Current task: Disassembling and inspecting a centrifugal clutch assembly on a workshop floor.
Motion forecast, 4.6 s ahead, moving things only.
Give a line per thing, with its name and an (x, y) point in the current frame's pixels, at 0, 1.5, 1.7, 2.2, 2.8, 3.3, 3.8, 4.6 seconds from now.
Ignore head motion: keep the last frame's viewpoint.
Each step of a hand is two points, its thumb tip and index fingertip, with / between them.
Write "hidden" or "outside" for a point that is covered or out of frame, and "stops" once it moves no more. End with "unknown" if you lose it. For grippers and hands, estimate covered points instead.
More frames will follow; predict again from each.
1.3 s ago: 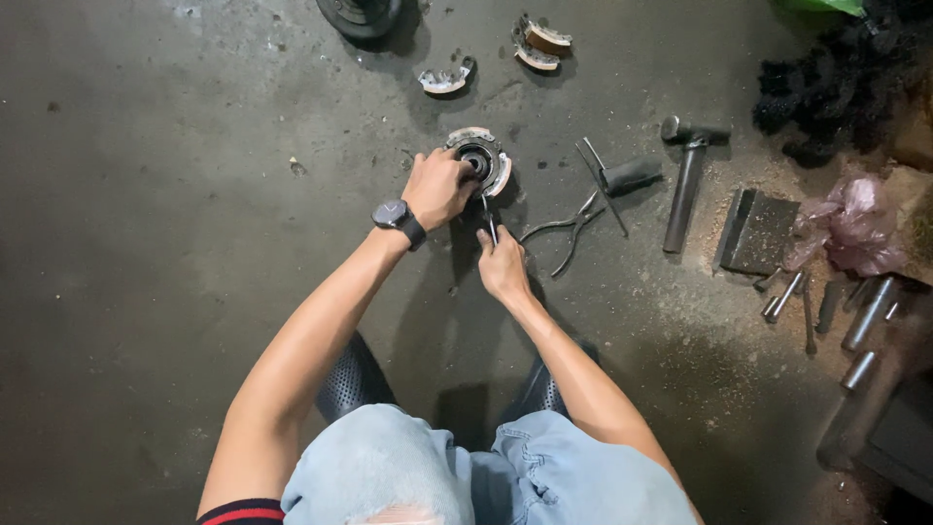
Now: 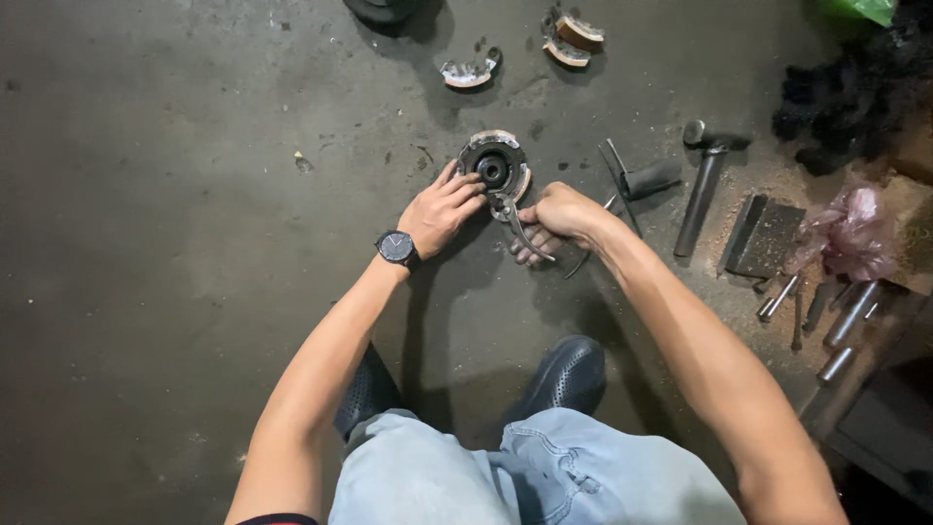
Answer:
metal pliers: (519, 229) (529, 208) (513, 212) (509, 187) (465, 176) (477, 174) (506, 188) (512, 220)
left hand: (466, 213)/(482, 196) (409, 197)/(415, 172) (388, 163)/(387, 143) (406, 149)/(397, 134) (439, 152)/(439, 146) (461, 162)/(456, 151) (409, 165)/(414, 151) (470, 178)/(489, 112)
right hand: (521, 208)/(519, 232) (525, 205)/(525, 200) (509, 207)/(513, 204) (496, 200)/(496, 200) (471, 185)/(478, 207) (478, 182)/(480, 198) (510, 185)/(498, 204) (506, 233)/(505, 232)

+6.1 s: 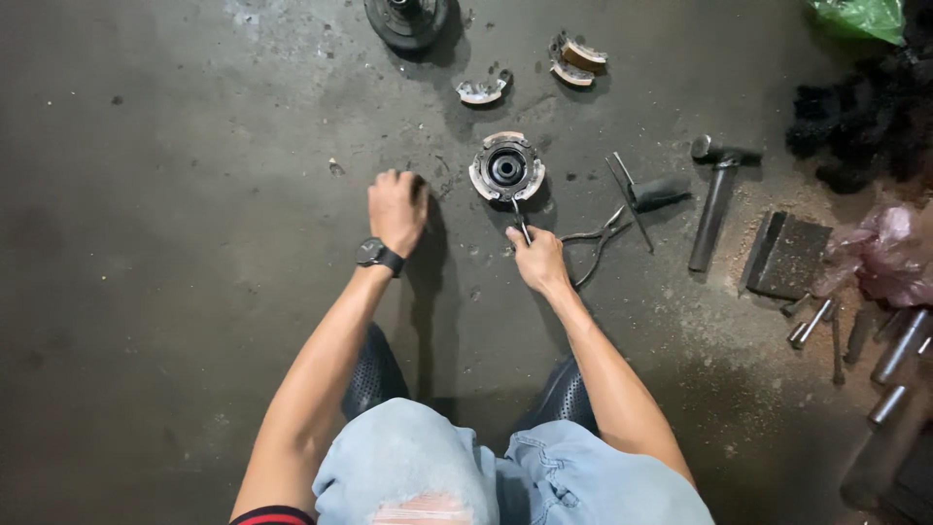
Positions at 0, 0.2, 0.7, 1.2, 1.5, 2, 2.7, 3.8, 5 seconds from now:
clutch assembly with pale shoes: (506, 168) (506, 168) (506, 168) (507, 164) (509, 166) (516, 174) (519, 177) (524, 176) (502, 174)
metal pliers: (522, 226) (521, 224) (519, 224) (519, 224) (521, 226) (541, 232) (543, 228) (550, 233) (559, 203)
left hand: (423, 188)/(412, 180) (438, 191)/(433, 177) (498, 180)/(490, 172) (503, 192)/(500, 183) (498, 207)/(498, 188) (488, 215)/(502, 197) (490, 221)/(510, 202) (497, 222)/(516, 202) (518, 213)/(491, 135)
right hand: (510, 228)/(520, 244) (511, 228)/(520, 244) (510, 228)/(518, 243) (510, 230)/(517, 243) (510, 233)/(518, 249) (541, 216)/(544, 239) (536, 216)/(544, 223) (543, 215)/(562, 219) (554, 212)/(555, 222)

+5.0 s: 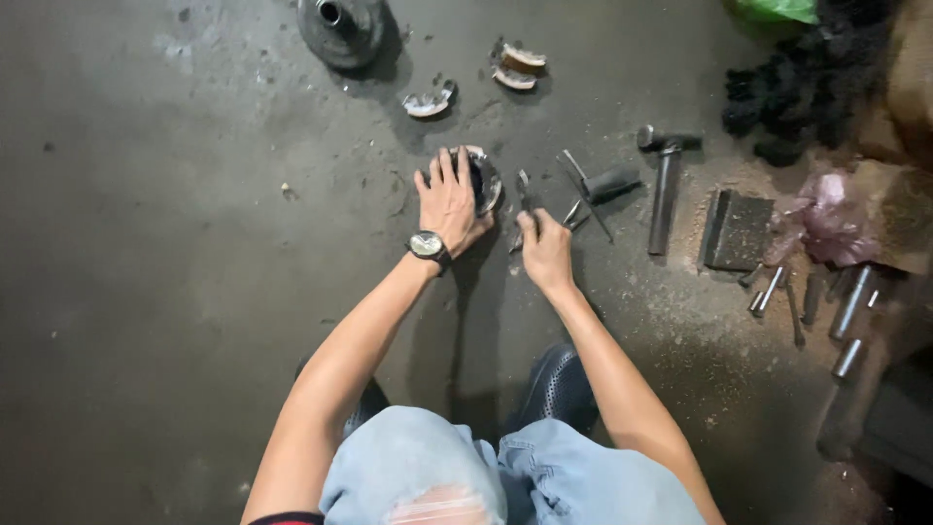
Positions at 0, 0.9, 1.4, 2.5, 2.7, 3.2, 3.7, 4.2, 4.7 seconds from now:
clutch assembly with pale shoes: (466, 181) (481, 170) (551, 140) outside stops
metal pliers: (525, 204) (573, 164) stops
grey clutch drum with shaft: (343, 28) (343, 28) (343, 28) outside outside outside stops
dark grimy clutch assembly: hidden hidden hidden (372, 36) (372, 36) (365, 22) (491, 130) (479, 173) (478, 177)
dark-handled prying tool: (609, 185) (609, 185) (609, 185) (609, 185) (609, 185) (609, 185) (609, 185) (609, 185) (624, 169)
left hand: (487, 218)/(451, 144) (454, 210)/(445, 151) (435, 208)/(434, 132) (431, 193)/(429, 147) (430, 192)/(428, 145) (431, 191)/(429, 148) (423, 186)/(423, 137) (426, 216)/(411, 152) (456, 221)/(461, 140)
right hand: (522, 214)/(524, 224) (483, 212)/(498, 138) (532, 181)/(559, 97) outside outside (349, 59)/outside (477, 177)/(459, 71) (520, 181)/(537, 120) (614, 191)/(626, 166)

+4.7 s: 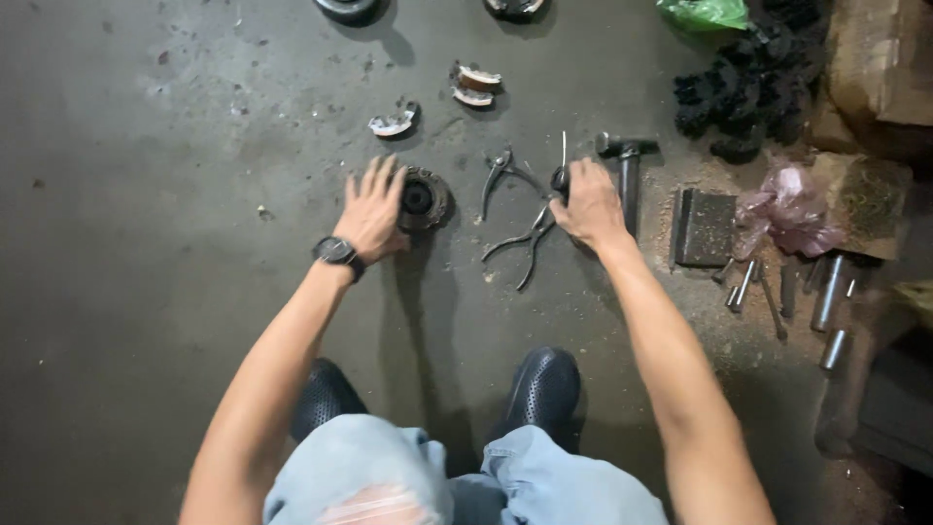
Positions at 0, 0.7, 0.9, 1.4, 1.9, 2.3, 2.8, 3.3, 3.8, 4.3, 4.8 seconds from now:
dark grimy clutch assembly: (417, 198) (425, 224) (428, 224) (439, 238) (446, 245) (444, 241) (446, 237) (443, 235) (435, 223) (440, 231) (442, 230)
dark-handled prying tool: (564, 179) (477, 226) (479, 227) (472, 221) (489, 220) (502, 224) (487, 225) (492, 227) (495, 232) (480, 228) (477, 226)
left hand: (403, 242)/(399, 164) (431, 261)/(406, 194) (433, 261)/(409, 195) (430, 227)/(419, 207) (437, 219)/(435, 215) (433, 228)/(433, 214) (438, 219)/(433, 207) (375, 200)/(377, 182) (448, 256)/(414, 195) (444, 265)/(410, 212) (451, 261)/(411, 218)
right hand: (558, 201)/(567, 176) (455, 228)/(450, 207) (453, 226)/(450, 207) (454, 231)/(448, 214) (459, 224)/(459, 221) (474, 223)/(480, 218) (467, 224)/(476, 222) (471, 224)/(485, 217) (476, 228)/(478, 212) (460, 227)/(456, 209) (457, 226)/(453, 205)

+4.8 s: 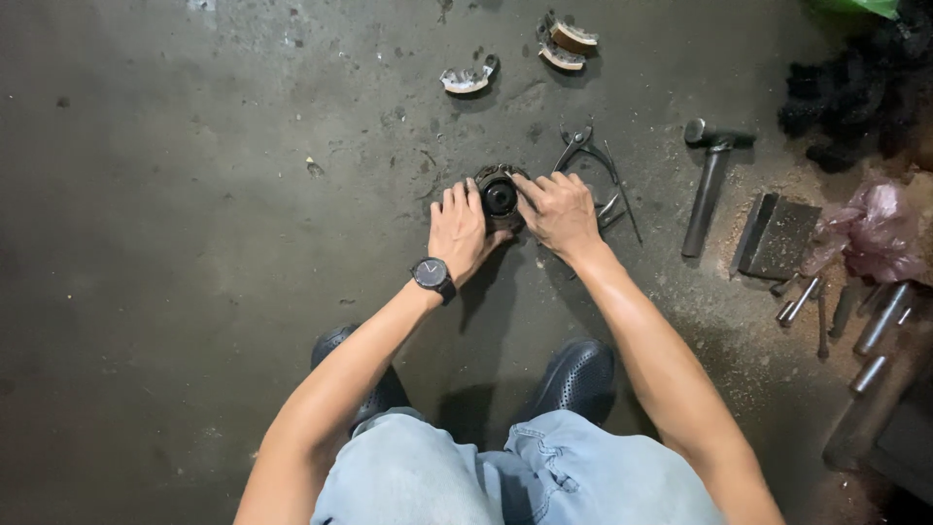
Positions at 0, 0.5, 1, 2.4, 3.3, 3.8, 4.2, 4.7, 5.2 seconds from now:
dark-handled prying tool: (526, 194) (526, 191) (541, 188) (546, 193) (526, 187) (522, 184) (518, 180) (522, 178) (528, 172)
left hand: (504, 232)/(468, 180) (502, 183)/(493, 168) (498, 183)/(493, 168) (430, 157)/(435, 145) (485, 219)/(464, 169) (493, 164)/(491, 152) (492, 162)/(491, 158) (494, 164)/(495, 158) (496, 167)/(500, 158)
right hand: (520, 197)/(519, 173) (534, 207)/(521, 190) (537, 190)/(532, 194) (538, 189)/(542, 188) (520, 189)/(519, 169) (517, 190)/(516, 169) (519, 189)/(515, 172) (531, 193)/(514, 168) (524, 174)/(525, 178)

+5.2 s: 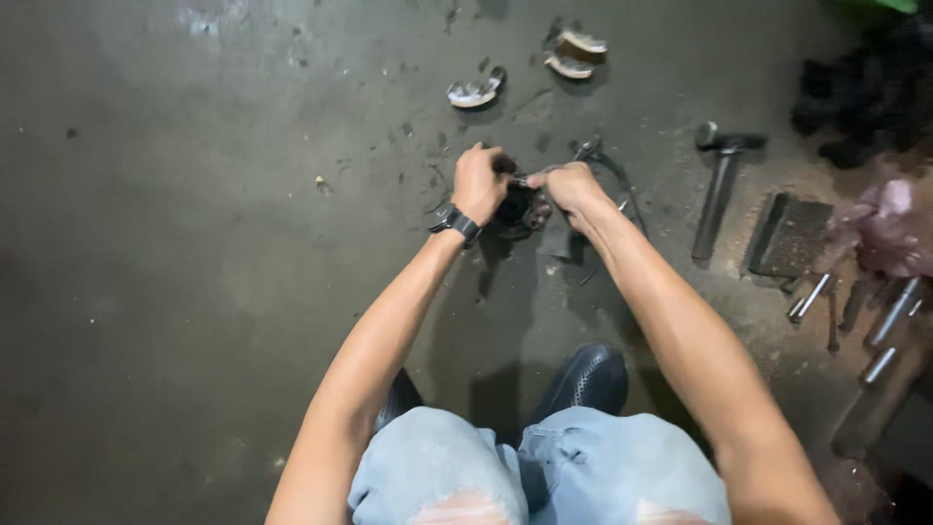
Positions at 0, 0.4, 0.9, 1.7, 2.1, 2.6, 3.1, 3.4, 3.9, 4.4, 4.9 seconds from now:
dark grimy clutch assembly: (516, 207) (512, 201) (505, 198) (504, 192) (502, 189) (510, 194) (499, 194) (498, 199) (497, 206) stops
dark-handled prying tool: (536, 181) (637, 153) (646, 183) stops
metal hammer: (720, 185) (720, 185) (720, 185) (720, 185) (720, 185) (721, 166) (550, 233) (544, 228) (525, 229) (562, 223) (567, 223)
left hand: (504, 176)/(509, 167) (500, 184)/(506, 172) (425, 158)/(425, 145) (471, 203)/(465, 203) (470, 201)/(459, 200) (513, 231)/(495, 152) (512, 230)/(485, 154) (513, 234)/(485, 158) (504, 239)/(479, 167) (499, 183)/(480, 150) (441, 133)/(433, 128)
right hand: (532, 182)/(533, 186) (616, 151)/(627, 143) (548, 198)/(552, 198) (528, 212)/(529, 219) (530, 205)/(530, 208) (687, 191)/(735, 166) (540, 248)/(548, 214) (531, 242)/(537, 214) (527, 237)/(535, 209) (549, 238)/(557, 206) (556, 237)/(558, 215)

